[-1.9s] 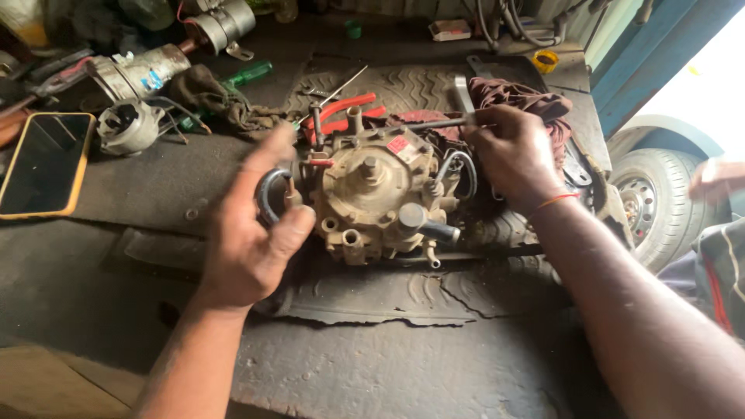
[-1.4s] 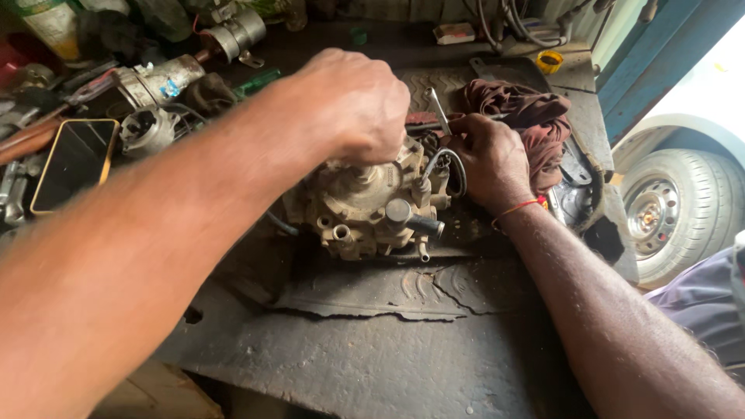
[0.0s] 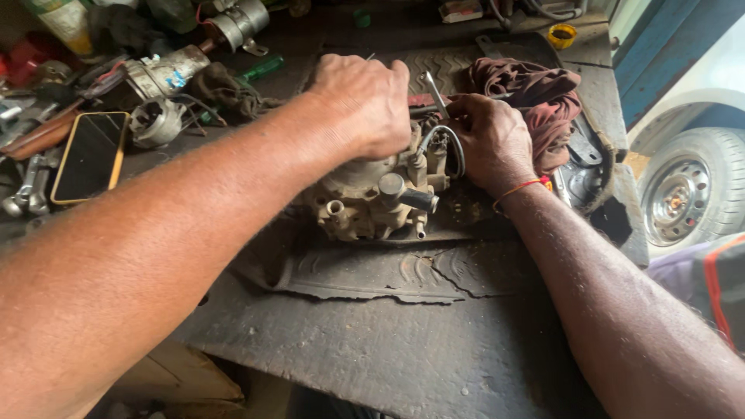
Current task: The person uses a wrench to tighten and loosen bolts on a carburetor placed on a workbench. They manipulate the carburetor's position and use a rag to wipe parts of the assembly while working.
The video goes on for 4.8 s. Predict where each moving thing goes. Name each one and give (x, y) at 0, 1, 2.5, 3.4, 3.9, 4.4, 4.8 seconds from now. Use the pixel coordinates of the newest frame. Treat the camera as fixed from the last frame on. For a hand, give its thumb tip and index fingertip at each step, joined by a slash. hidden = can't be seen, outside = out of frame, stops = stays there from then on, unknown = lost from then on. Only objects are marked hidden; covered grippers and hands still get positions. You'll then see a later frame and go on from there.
left hand: (380, 116)/(388, 66) (390, 112)/(370, 107) (413, 121)/(394, 121) (415, 116)/(391, 117) (414, 112)/(389, 114) stops
right hand: (443, 122)/(450, 109) (445, 131)/(449, 112) (454, 137)/(453, 114) stops

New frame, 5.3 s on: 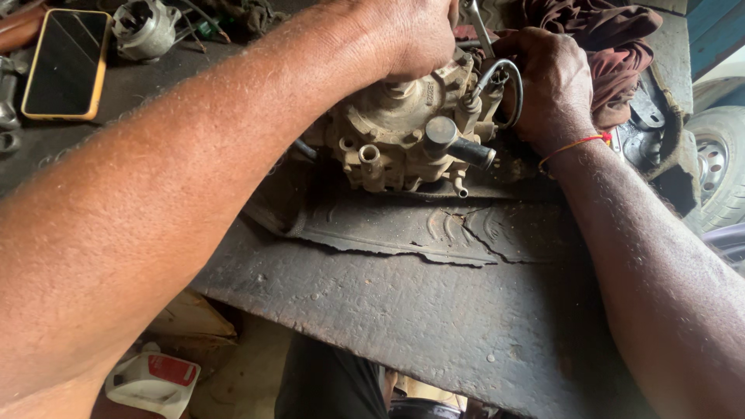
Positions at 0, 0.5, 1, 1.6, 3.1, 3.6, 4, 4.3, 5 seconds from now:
left hand: (425, 44)/(427, 40) (472, 29)/(448, 15) outside (459, 56)/(465, 52) (466, 51)/(447, 47) (468, 49)/(446, 43) (480, 37)/(457, 40) (453, 47)/(452, 43) (467, 48)/(459, 44)
right hand: (500, 76)/(499, 49) (490, 71)/(497, 50) (483, 69)/(497, 48) (484, 75)/(496, 47) (479, 67)/(495, 48) (484, 66)/(493, 51) (481, 64)/(494, 47) stops

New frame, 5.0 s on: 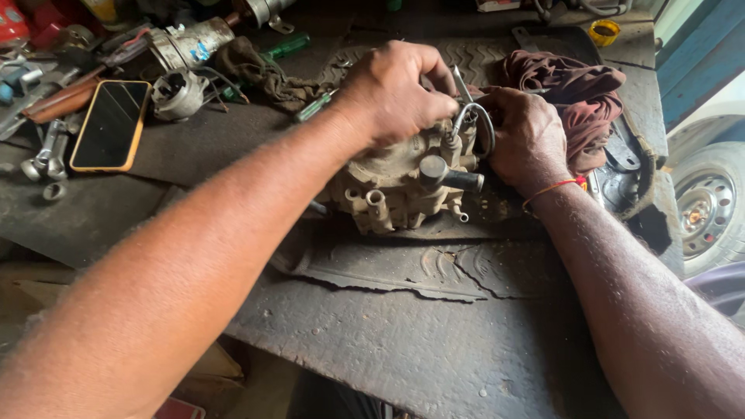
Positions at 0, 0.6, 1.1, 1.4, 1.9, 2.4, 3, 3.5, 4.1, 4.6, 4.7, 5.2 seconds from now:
long silver wrench: (468, 99) (466, 98) (466, 97) (467, 98) (466, 98) (459, 100) stops
left hand: (450, 106)/(444, 103) (444, 102)/(420, 104) (445, 101)/(440, 100) (453, 98)/(429, 99) (451, 93)/(431, 100) (209, 35)/(226, 38) (245, 154)/(270, 146) (281, 152)/(288, 136) (344, 101)/(336, 94) (355, 117)/(362, 106) (350, 118)/(358, 109) (367, 112)/(351, 115)
right hand: (462, 117)/(477, 103) (465, 117)/(476, 99) (464, 119)/(478, 102) (464, 118)/(477, 102) (464, 117)/(477, 102) (462, 123)/(470, 105) (468, 132)/(473, 110) (459, 123)/(463, 108) stops

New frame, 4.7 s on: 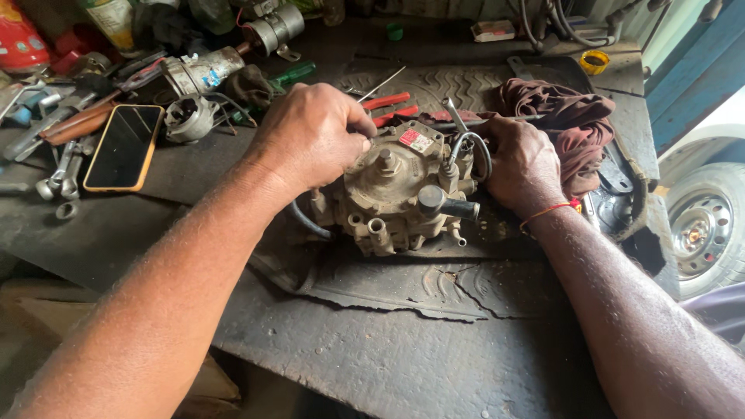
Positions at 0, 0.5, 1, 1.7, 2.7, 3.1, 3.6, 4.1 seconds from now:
left hand: (361, 141)/(368, 132) (376, 136)/(361, 138) (380, 137)/(356, 136) (381, 137)/(358, 139) (380, 137)/(360, 138) (380, 135)/(358, 138) (347, 100)/(349, 106) (403, 126)/(397, 117)

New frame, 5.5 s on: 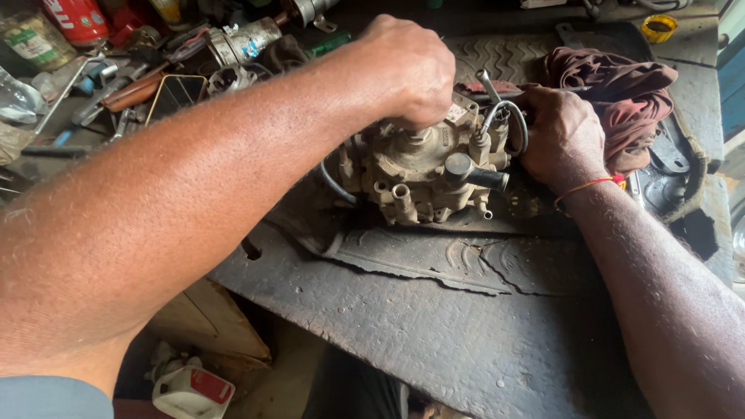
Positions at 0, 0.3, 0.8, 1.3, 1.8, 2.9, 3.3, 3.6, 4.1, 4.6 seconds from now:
right hand: (500, 119)/(513, 99) (500, 118)/(514, 93) (499, 123)/(512, 105) (501, 122)/(511, 103) (499, 124)/(515, 107) (503, 131)/(508, 106) (501, 127)/(505, 106) (501, 130)/(506, 105) stops

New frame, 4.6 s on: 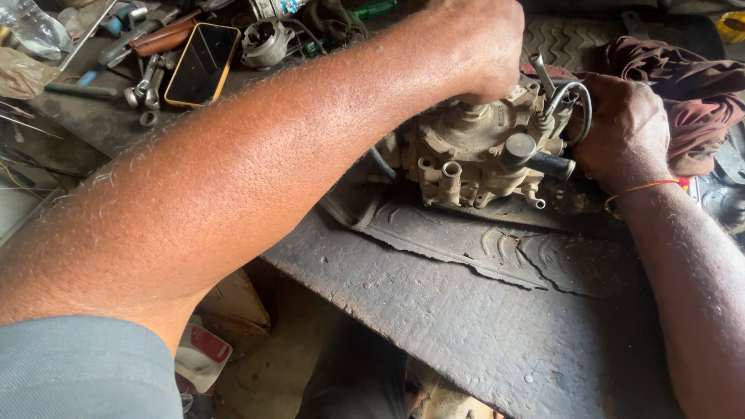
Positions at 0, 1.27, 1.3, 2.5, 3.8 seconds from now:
long silver wrench: (547, 86) (553, 84) (554, 82) (603, 54) (622, 65)
left hand: (482, 79)/(475, 58) (327, 124)/(335, 120) (326, 123)/(336, 119) (404, 131)/outside (487, 171)/(465, 124)
right hand: (557, 117)/(568, 92) (567, 116)/(577, 91) (568, 116)/(577, 87) (606, 58)/(594, 68) (616, 46)/(626, 24)

